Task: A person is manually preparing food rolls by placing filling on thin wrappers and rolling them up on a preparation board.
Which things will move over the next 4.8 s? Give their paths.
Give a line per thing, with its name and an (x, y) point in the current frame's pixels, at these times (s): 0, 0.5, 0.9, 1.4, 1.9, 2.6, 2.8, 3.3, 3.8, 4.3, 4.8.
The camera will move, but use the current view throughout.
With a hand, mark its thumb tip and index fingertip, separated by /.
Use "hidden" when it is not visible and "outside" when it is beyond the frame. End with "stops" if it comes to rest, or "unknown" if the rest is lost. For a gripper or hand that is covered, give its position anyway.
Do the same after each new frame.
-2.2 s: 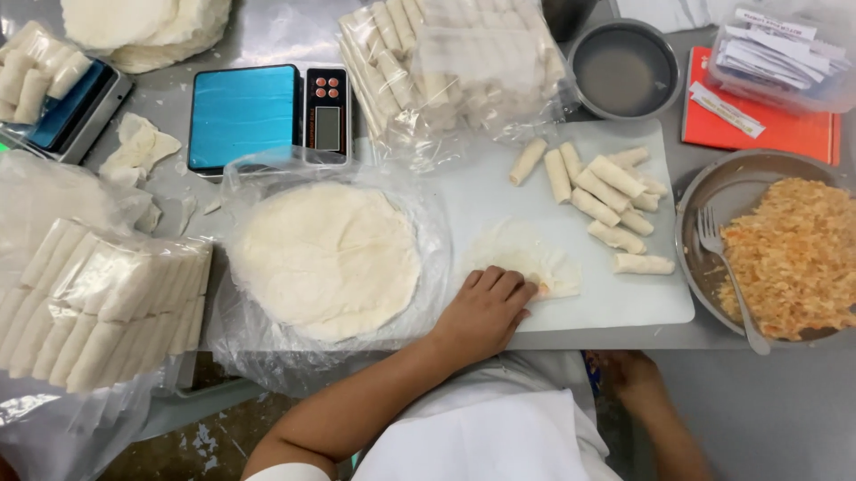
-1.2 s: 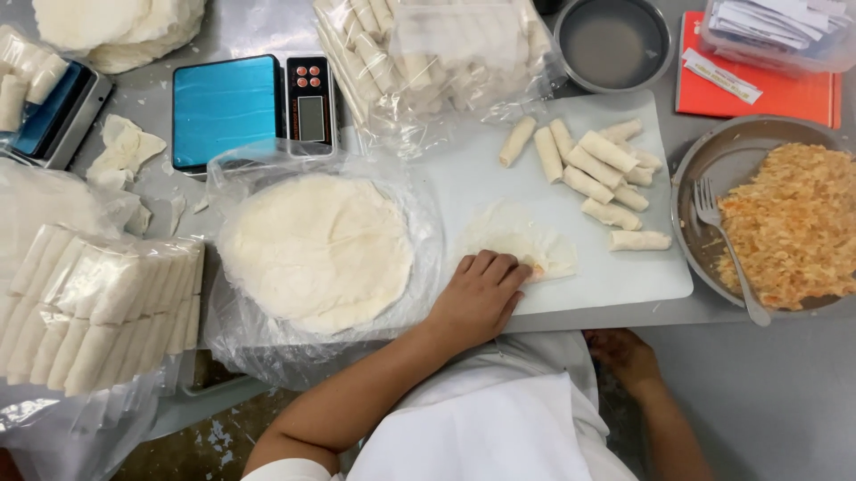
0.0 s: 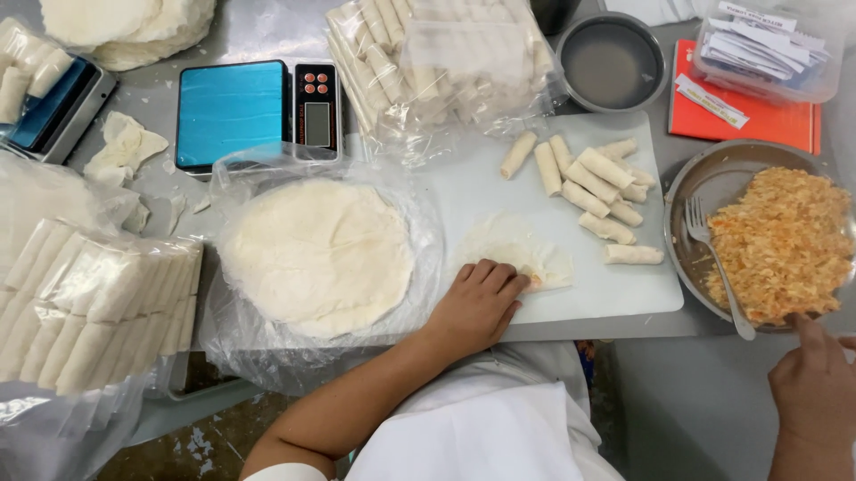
spring roll wrapper rolled around filling: (519, 257) (513, 259) (513, 254) (504, 247) (509, 249) (506, 246) (508, 242) (513, 239) (511, 228) (513, 237) (530, 203)
left hand: (517, 304)/(524, 283) (505, 299)/(521, 272) (492, 281)/(507, 267) (477, 281)/(490, 258) (513, 309)/(520, 267) (521, 324)/(519, 263) (494, 288)/(511, 263) (489, 255)/(507, 238) (479, 240)/(499, 225) (496, 243)/(504, 211) (413, 197)/(409, 197)
right hand: (819, 343)/(794, 312) (544, 297)/(545, 274) (551, 270)/(580, 296) (520, 281)/(505, 272) (598, 88)/(602, 100) (525, 270)/(520, 213) (522, 279)/(521, 265) (524, 255)/(521, 242) (519, 244)/(520, 218) (514, 255)/(516, 219) (489, 242)/(483, 226)

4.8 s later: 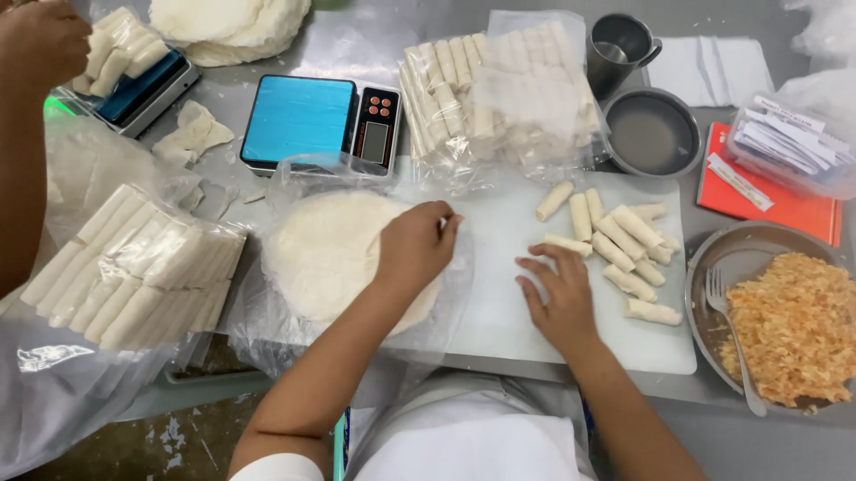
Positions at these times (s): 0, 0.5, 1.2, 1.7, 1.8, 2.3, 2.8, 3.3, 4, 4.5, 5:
spring roll wrapper rolled around filling: (341, 257) (341, 257) (341, 257) (341, 257) (341, 257) (341, 257) (361, 267) (413, 285) (394, 307) (549, 297) (554, 289)
metal fork: (732, 334) (732, 334) (732, 334) (732, 334) (732, 334) (732, 334) (732, 334) (732, 334) (732, 334) (732, 316) (779, 323)
left hand: (457, 223)/(452, 222) (352, 206)/(352, 183) (341, 226)/(317, 185) (352, 133)/(369, 122) (347, 135)/(368, 118) (400, 203)/(406, 186) (342, 274)/(345, 255) (372, 266)/(385, 263) (365, 274)/(377, 259) (507, 287)/(522, 256) (554, 367)/(552, 289)
right hand: (520, 277)/(517, 260) (527, 269)/(523, 268) (525, 269)/(520, 269) (528, 268)/(522, 267) (527, 268)/(521, 267) (529, 268)/(523, 267) (531, 271)/(525, 271) (471, 321)/(479, 254) (541, 247)/(532, 243) (750, 352)/(754, 355) (774, 403)/(784, 354)

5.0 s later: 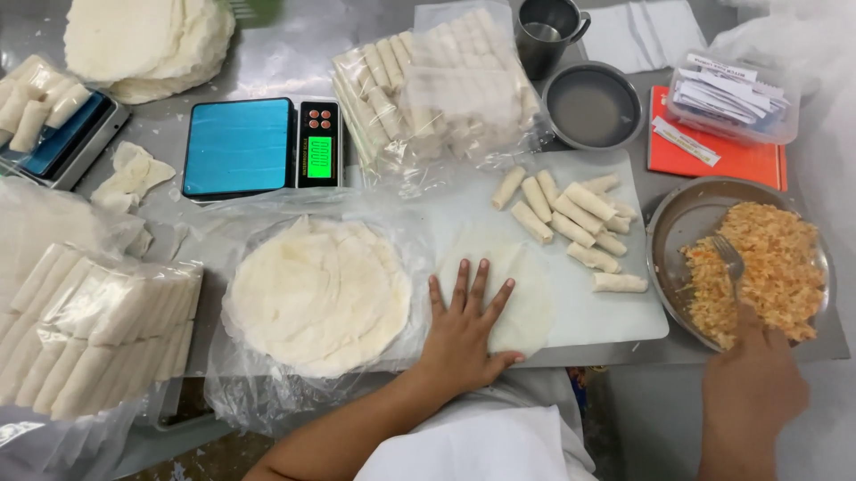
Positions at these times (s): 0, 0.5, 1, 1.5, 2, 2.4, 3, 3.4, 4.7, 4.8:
spring roll wrapper rolled around filling: (500, 286) (500, 285) (495, 290) (493, 277) (490, 275) (486, 270) (477, 273) (475, 280) (487, 275) (485, 272)
metal fork: (734, 278) (717, 294) (652, 294) (681, 290) (689, 298) stops
left hand: (527, 357)/(512, 281) (525, 352)/(513, 282) (499, 339)/(502, 302) (483, 296)/(484, 297) (486, 318)/(503, 306) (485, 319)/(490, 289) (472, 304)/(479, 278) (495, 364)/(493, 289) (470, 293)/(481, 289) (472, 286)/(473, 267)
right hand: (743, 355)/(746, 306) (718, 372)/(719, 329) (675, 348)/(664, 316) (689, 320)/(682, 284) (511, 318)/(512, 302) (506, 297)/(514, 297) (499, 307)/(486, 294) (517, 239)/(519, 242) (511, 292)/(503, 286) (503, 282)/(510, 269)

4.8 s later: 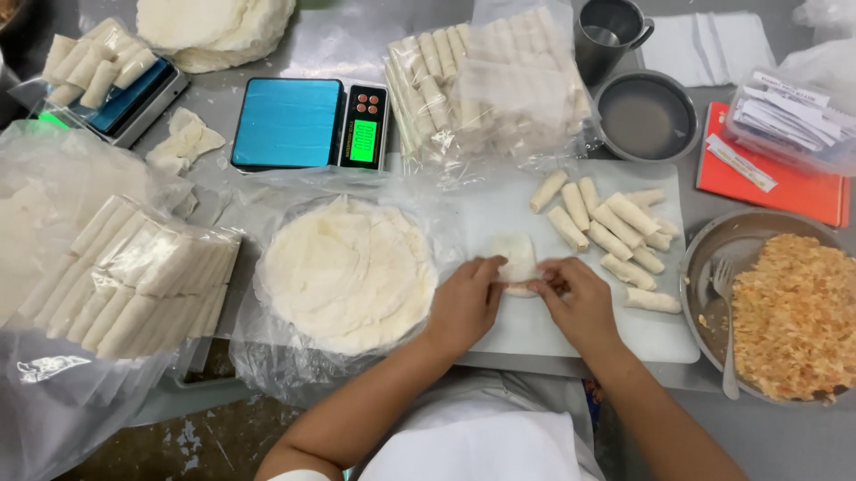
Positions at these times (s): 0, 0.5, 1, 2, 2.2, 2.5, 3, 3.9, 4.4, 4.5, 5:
spring roll wrapper rolled around filling: (516, 270) (516, 267) (514, 269) (528, 247) (539, 224) stops
small clear bag of spring rolls: (433, 98) (433, 98) (433, 98) (433, 98) (433, 98) (433, 98) (433, 98) (434, 67) (275, 116) (277, 115) (268, 127)
left hand: (500, 283)/(503, 263) (495, 269)/(505, 267) (497, 262)/(504, 261) (434, 228)/(449, 189) (401, 212)/(386, 219) (379, 211)/(372, 204) (342, 124)/(360, 96) (427, 89)/(406, 73) (278, 125)/(233, 133) (277, 127)/(233, 121) (361, 250)/(358, 246)
right hand: (532, 282)/(541, 270) (531, 266)/(528, 251) (523, 267)/(524, 260) (532, 265)/(536, 236) (526, 267)/(531, 247) (529, 260)/(531, 253) (532, 256)/(534, 250) (539, 257)/(538, 257) (534, 254)/(535, 249) (555, 245)/(554, 240) (606, 234)/(623, 213)

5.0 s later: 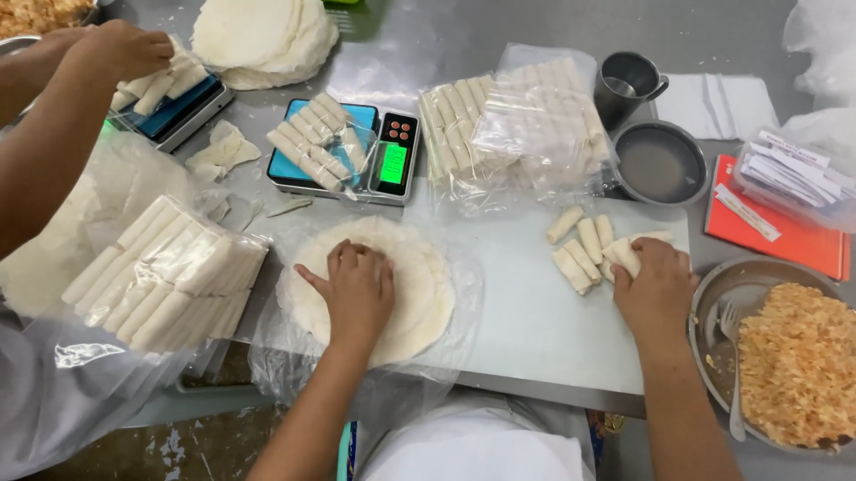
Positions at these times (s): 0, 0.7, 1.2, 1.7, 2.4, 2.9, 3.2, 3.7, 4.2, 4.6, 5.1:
spring roll wrapper rolled around filling: (571, 271) (571, 271) (571, 271) (571, 271) (561, 269) (407, 226) (382, 198) (346, 158) (316, 124) (303, 101) (534, 300)
handful of spring rolls: (625, 255) (626, 248) (349, 191) (324, 117) (331, 130) stops
left hand: (386, 264)/(383, 261) (484, 325)/(498, 307) (350, 184)/(332, 161) (336, 130)/(294, 90) (457, 259)/(468, 236) (389, 221)/(423, 213) (303, 124)/(304, 87) (266, 102)/(264, 83) (323, 137)/(313, 118) (303, 114)/(293, 93) (533, 311)/(535, 254)
right hand: (619, 268)/(636, 249) (629, 255)/(634, 236) (537, 292)/(538, 277) (545, 289)/(539, 288) (564, 285)/(572, 270) (560, 290)/(556, 286) (560, 289)/(553, 284) (556, 287)/(550, 284) (558, 281)/(550, 285) (615, 272)/(620, 267) (561, 226)/(562, 213)

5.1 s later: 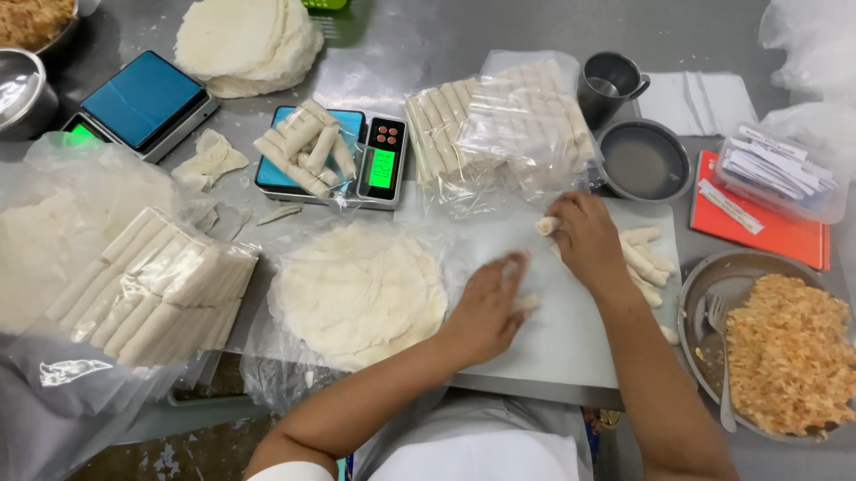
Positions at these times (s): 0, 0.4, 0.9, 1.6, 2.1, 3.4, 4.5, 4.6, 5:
spring roll wrapper rolled around filling: (524, 305) (502, 319) (546, 303) (545, 292) stops
small pale spring roll: (548, 226) (382, 217) (292, 130) (281, 132) (300, 128) (493, 272) hidden hidden hidden
left hand: (525, 315)/(525, 257) (359, 194)/(386, 184) (305, 144)/(281, 109) (287, 133)/(282, 116) (295, 141)/(296, 127) (507, 295)/(506, 264) (272, 123)/(288, 118) (258, 112)/(263, 103) (245, 90)/(242, 90)
right hand: (550, 229)/(551, 216) (487, 329)/(488, 297) (539, 312)/(548, 294) (543, 305)/(566, 284) (581, 288)/(587, 287) (602, 242)/(601, 234) (538, 288)/(550, 277) (526, 291)/(552, 272) (526, 293)/(551, 267)

